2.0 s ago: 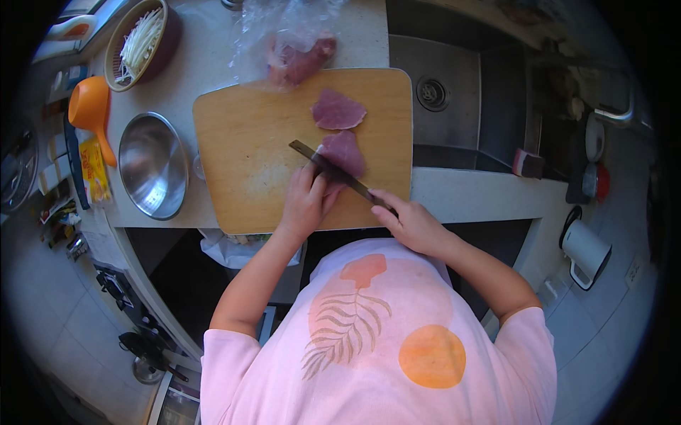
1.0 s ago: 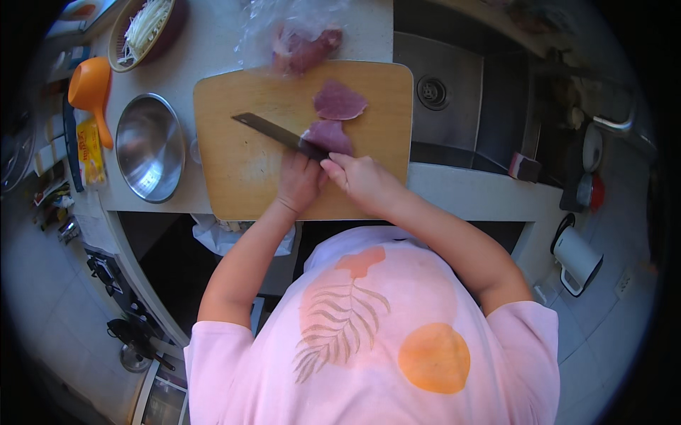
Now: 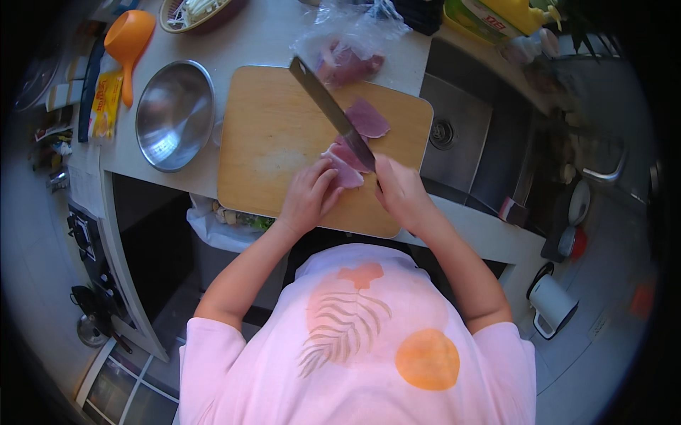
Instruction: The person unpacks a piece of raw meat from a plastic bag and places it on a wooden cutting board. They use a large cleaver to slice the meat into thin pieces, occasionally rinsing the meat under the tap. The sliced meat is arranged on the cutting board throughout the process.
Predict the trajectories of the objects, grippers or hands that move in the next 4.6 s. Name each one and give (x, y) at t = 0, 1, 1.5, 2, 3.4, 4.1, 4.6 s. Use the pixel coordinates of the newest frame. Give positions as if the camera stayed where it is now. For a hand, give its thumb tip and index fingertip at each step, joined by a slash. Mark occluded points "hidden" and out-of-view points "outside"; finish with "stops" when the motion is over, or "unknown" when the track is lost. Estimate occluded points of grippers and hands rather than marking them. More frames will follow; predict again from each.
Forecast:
black cleaver: (340, 123) (335, 166) (307, 141) (345, 171) (323, 163) (328, 169) (292, 145)
chunk of raw pork: (343, 173) (342, 180) (334, 181) (350, 194) (329, 190) (337, 193) hidden
left hand: (337, 188)/(334, 172) (338, 175)/(335, 159) (331, 173)/(329, 165) (351, 199)/(350, 186) (338, 188)/(340, 168) (339, 190)/(339, 173) (338, 189)/(337, 177)
right hand: (373, 161)/(363, 164) (359, 189)/(362, 180) (344, 169)/(345, 177) (382, 203)/(382, 197) (344, 180)/(351, 180) (356, 194)/(356, 189) (331, 174)/(330, 171)

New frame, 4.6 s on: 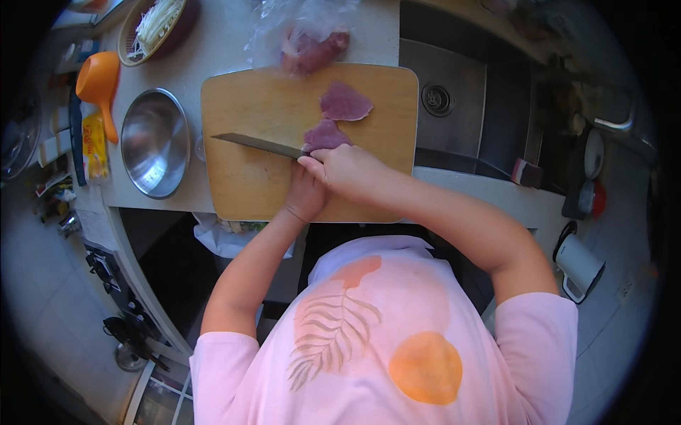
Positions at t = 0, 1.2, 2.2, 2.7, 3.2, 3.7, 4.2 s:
black cleaver: (272, 148) (303, 137) (383, 152) (434, 135) (402, 135) (401, 142) (382, 140)
chunk of raw pork: hidden (322, 178) (302, 169) (312, 169) (280, 150) stops
small raw pork slice: (326, 136) (341, 133) (346, 129) (346, 129) (332, 142) (316, 157) (312, 160)
broad raw pork slice: (345, 102) (345, 102) (345, 102) (345, 102) (343, 104) (373, 139) (367, 141)
left hand: (334, 180)/(330, 168) (324, 192)/(329, 180) (304, 166)/(298, 152) (321, 185)/(314, 159) (360, 147)/(363, 115) (362, 169)/(372, 150) (372, 165)/(380, 147)
right hand: (318, 168)/(318, 164) (328, 162)/(337, 163) (397, 199)/(395, 188) (433, 189)/(429, 177) (428, 193)/(426, 168) (419, 197)/(415, 169) (424, 193)/(422, 157)

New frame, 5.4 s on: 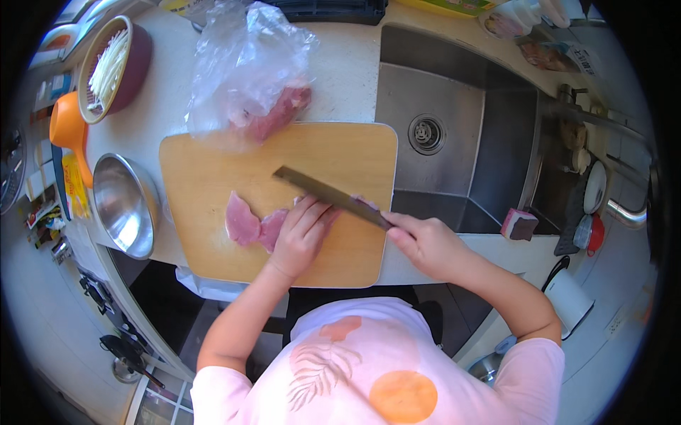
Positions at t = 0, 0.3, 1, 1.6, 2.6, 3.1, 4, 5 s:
black cleaver: (340, 200) (328, 215) (297, 184) (331, 217) (335, 213) (289, 200) (335, 218) (329, 217)
bunch of thin pork strips: (365, 202) (365, 202) (365, 202) (365, 202) (361, 193) (340, 188) (346, 179) (346, 179)
left hand: (329, 226)/(335, 209) (325, 227)/(329, 210) (335, 233)/(341, 214) (338, 226)/(336, 203) (330, 221)/(337, 201) (327, 219)/(326, 197) (321, 229)/(323, 209) (322, 231)/(325, 212)
right hand: (384, 233)/(384, 212) (377, 251)/(382, 217) (341, 224)/(344, 198) (375, 255)/(379, 221) (381, 254)/(388, 219) (335, 232)/(338, 203) (381, 255)/(387, 218) (375, 251)/(378, 220)

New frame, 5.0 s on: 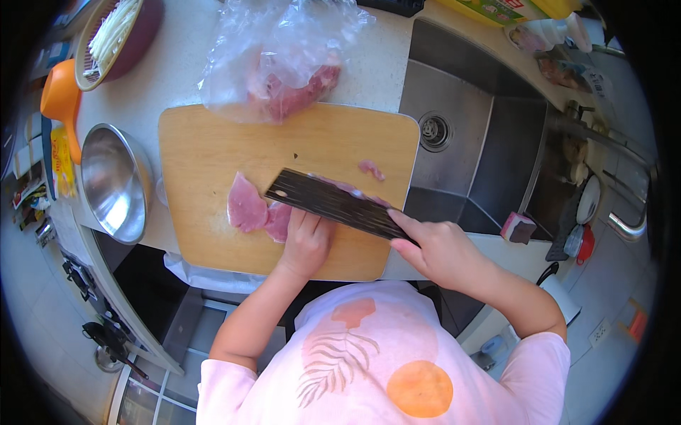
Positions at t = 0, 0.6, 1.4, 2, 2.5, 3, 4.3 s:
black cleaver: (343, 207) (339, 206) (342, 188) (336, 205) (324, 184) (294, 178) (472, 165)
broad raw pork slice: hidden hidden (333, 201) (333, 203) (332, 205) (330, 203) (326, 183)
bunch of thin pork strips: (371, 170) (371, 170) (371, 170) (371, 170) (371, 170) (371, 170) (377, 146)
left hand: (329, 221)/(335, 202) (324, 221)/(330, 205) (333, 218)/(338, 199) (324, 209)/(325, 184) (329, 203)/(327, 191) (326, 204)/(327, 190) (378, 170)/(383, 159)
right hand: (391, 245)/(393, 213) (390, 249)/(395, 215) (388, 231)/(389, 209) (382, 243)/(389, 213) (374, 222)/(372, 203) (338, 210)/(340, 189) (505, 201)/(479, 252)

